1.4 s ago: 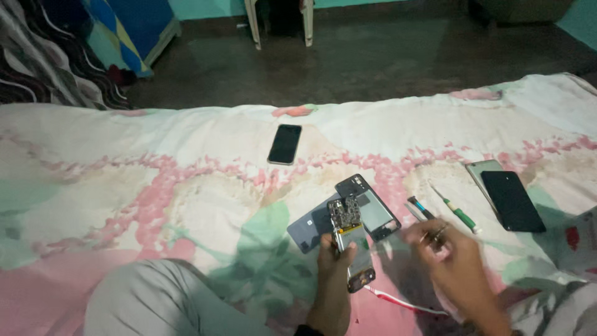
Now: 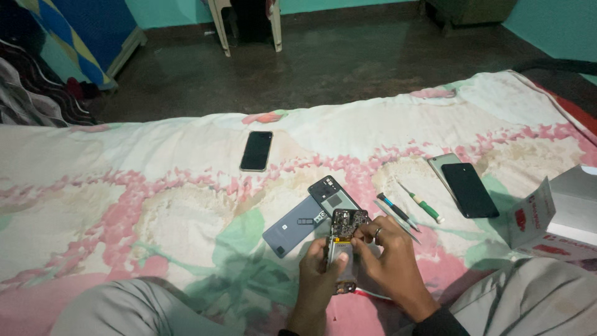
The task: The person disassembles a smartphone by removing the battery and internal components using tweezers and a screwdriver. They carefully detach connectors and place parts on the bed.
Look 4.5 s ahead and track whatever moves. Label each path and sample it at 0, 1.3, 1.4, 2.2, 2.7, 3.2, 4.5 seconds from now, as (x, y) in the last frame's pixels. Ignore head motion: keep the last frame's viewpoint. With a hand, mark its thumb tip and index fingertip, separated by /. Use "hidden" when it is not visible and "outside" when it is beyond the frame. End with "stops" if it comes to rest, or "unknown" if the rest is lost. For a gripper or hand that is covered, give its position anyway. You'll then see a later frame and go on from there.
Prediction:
opened smartphone chassis: (347, 252) (332, 249) (330, 249) (356, 253) (346, 254) (352, 253) (331, 248)
white battery with yellow edges: (344, 260) (334, 255) (332, 254) (370, 252) (345, 237) (353, 237) (358, 235)
phone motherboard: (350, 223) (323, 218) (316, 219) (334, 254) (345, 281) hidden (332, 277)
left hand: (343, 256)/(338, 242) (334, 252)/(325, 242) (334, 251)/(324, 241) (314, 240)/(361, 242) (338, 244)/(350, 232) (349, 249)/(350, 226) (311, 238)/(322, 214)
right hand: (356, 243)/(360, 237) (347, 252)/(359, 238) (349, 252)/(356, 246) (376, 232)/(371, 227) (356, 241)/(352, 227) (352, 242)/(355, 255) (375, 227)/(378, 241)

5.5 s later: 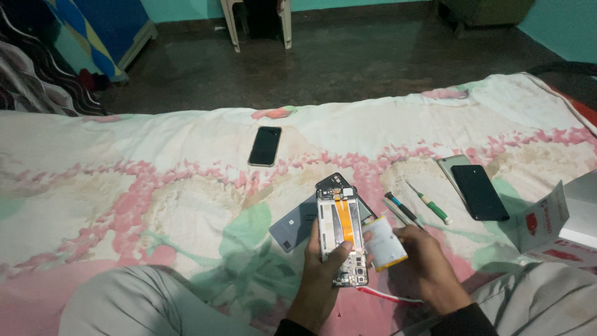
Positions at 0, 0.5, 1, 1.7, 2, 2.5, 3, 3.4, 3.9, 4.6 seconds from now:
opened smartphone chassis: (341, 237) (356, 245) (359, 247) (364, 245) (364, 246) (361, 253) (363, 258) (362, 256) (363, 257) (336, 240)
orange flex cable: (344, 220) (361, 231) (365, 226) (371, 225) (370, 227) (366, 232) (368, 235) (367, 232) (369, 238) (339, 228)
phone motherboard: (353, 272) (363, 282) (364, 285) (371, 284) (372, 284) (371, 290) (371, 296) (371, 293) (369, 293) (353, 272)
left hand: (348, 243)/(340, 212) (361, 254)/(356, 218) (361, 257)/(358, 223) (369, 257)/(364, 227) (368, 258)/(362, 231) (370, 260)/(359, 238) (373, 263)/(360, 242) (371, 261)/(360, 241) (367, 257)/(358, 235) (342, 253)/(321, 223)
right hand: (398, 234)/(391, 237) (383, 233)/(378, 233) (361, 243)/(356, 236) (368, 237)/(365, 246) (366, 239)/(362, 240) (367, 247)/(387, 190) (364, 249)/(371, 208) (365, 247)/(372, 205) (364, 238)/(370, 205) (360, 257)/(363, 249)

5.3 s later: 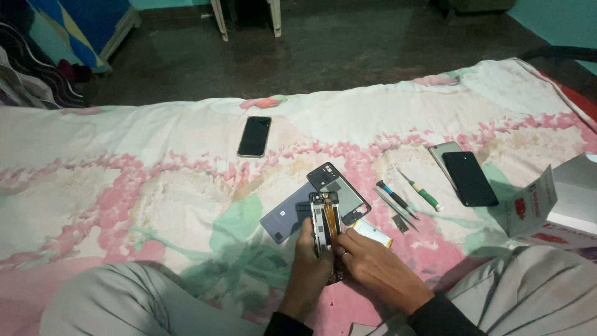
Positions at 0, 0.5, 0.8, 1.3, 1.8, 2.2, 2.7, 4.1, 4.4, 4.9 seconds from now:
opened smartphone chassis: (326, 235) (325, 237) (325, 237) (323, 237) (323, 238) (319, 242) (318, 241) (323, 246) (333, 249) (336, 250)
orange flex cable: (331, 222) (330, 222) (329, 223) (326, 223) (328, 223) (338, 215) (362, 213) (356, 214) (358, 216) (356, 219)
phone motherboard: (336, 272) (336, 271) (336, 270) (337, 269) (338, 271) (333, 270) (333, 269) (332, 278) (337, 283) (340, 286)
left hand: (329, 250)/(330, 227) (330, 248)/(330, 229) (329, 249)/(329, 230) (330, 242)/(327, 227) (331, 249)/(327, 226) (323, 251)/(321, 227) (321, 251)/(318, 228) (322, 243)/(325, 227) (334, 250)/(338, 228) (339, 249)/(341, 238)
right hand: (346, 276)/(345, 258) (339, 273)/(342, 260) (338, 275)/(342, 262) (344, 249)/(347, 240) (340, 259)/(341, 242) (358, 227)/(361, 223) (377, 211)/(376, 209) (360, 223)/(359, 205) (355, 228)/(357, 206) (355, 233)/(356, 218)

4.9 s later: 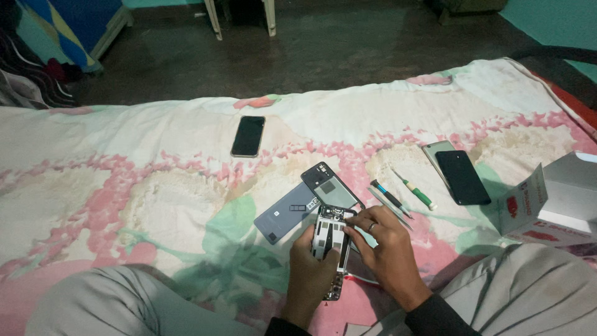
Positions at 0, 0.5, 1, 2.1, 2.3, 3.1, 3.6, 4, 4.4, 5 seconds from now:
opened smartphone chassis: (330, 250) (329, 253) (330, 255) (288, 244) (289, 245) (294, 248) stops
orange flex cable: (350, 219) hidden hidden (334, 249) (330, 243) (347, 228) (350, 219) (346, 220) stops
phone motherboard: (334, 287) (332, 291) (331, 292) (308, 274) (309, 275) (311, 279) stops
left hand: (333, 250)/(335, 238) (335, 243)/(334, 240) (334, 247)/(334, 235) (290, 234)/(281, 234) (292, 234)/(282, 234) (295, 236)/(288, 234) (295, 237)/(289, 233) (297, 237)/(292, 233) stops
right hand: (348, 233)/(349, 218) (352, 233)/(354, 223) (357, 239)/(357, 225) (349, 238)/(356, 231) (332, 250)/(344, 238) (357, 230)/(356, 237) (360, 222)/(354, 226) (355, 225)/(349, 229) (358, 222)/(353, 222) (361, 219)/(354, 220)

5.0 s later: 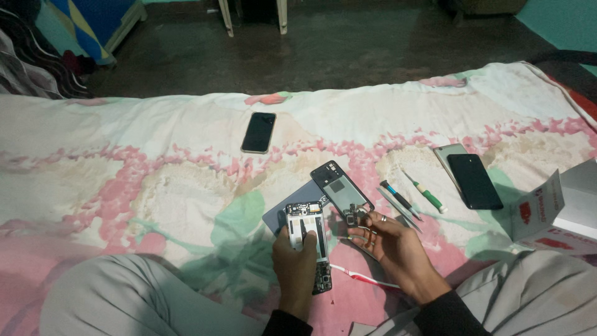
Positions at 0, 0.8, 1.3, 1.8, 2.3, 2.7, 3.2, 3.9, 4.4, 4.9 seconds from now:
opened smartphone chassis: (308, 245) (309, 245) (318, 236) (334, 236) (332, 221) (305, 230) (319, 245) (319, 244) (315, 224) (348, 221)
orange flex cable: (355, 217) (341, 238) (340, 238) (341, 240) (343, 242) (345, 244) (363, 251) stops
phone motherboard: (323, 277) (325, 276) hidden hidden hidden (319, 237) stops
left hand: (310, 234)/(306, 230) (311, 233)/(308, 228) (320, 232)/(312, 223) (347, 249)/(351, 230) (326, 231)/(328, 222) (309, 226)/(304, 235) (321, 233)/(321, 230) (312, 228)/(305, 220) (308, 230)/(283, 220) (339, 239)/(335, 227)
right hand: (373, 218)/(366, 219) (350, 250)/(349, 243) (350, 259)/(347, 249) (348, 264)/(347, 246) (352, 246)/(355, 238) (355, 257)/(356, 246) (359, 227)/(355, 216) (346, 239)/(339, 237) (356, 239)/(352, 218) (382, 216)/(385, 196)

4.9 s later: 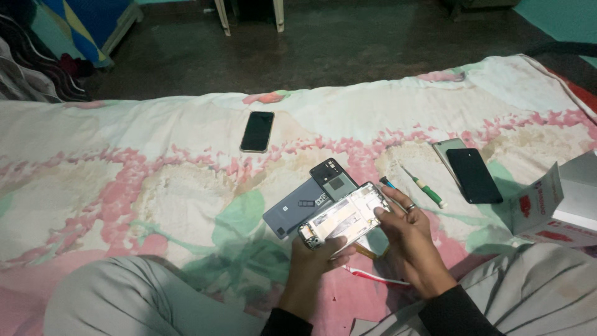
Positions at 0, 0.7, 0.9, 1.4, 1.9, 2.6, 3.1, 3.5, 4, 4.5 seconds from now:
opened smartphone chassis: (345, 218) (356, 247) (352, 241) (351, 244) (351, 244) (345, 239) (331, 230) (304, 220) (294, 221) (307, 213)
metal tweezers: (396, 200) (396, 200) (396, 200) (396, 200) (396, 200) (396, 200) (396, 200) (396, 200) (396, 200) (408, 205)
left hand: (336, 236)/(333, 225) (360, 262)/(360, 242) (355, 260)/(356, 234) (353, 262)/(348, 238) (353, 260)/(352, 237) (352, 251)/(352, 230) (338, 239)/(338, 227) (312, 227)/(306, 212) (317, 232)/(300, 213) (333, 234)/(317, 207)
right hand: (379, 212)/(382, 192) (370, 212)/(369, 207) (376, 211)/(365, 207) (372, 217)/(362, 215) (367, 218)/(362, 218) (367, 228)/(356, 214) (358, 235)/(352, 217) (379, 230)/(378, 218) (422, 220)/(424, 212) (410, 228)/(417, 223)

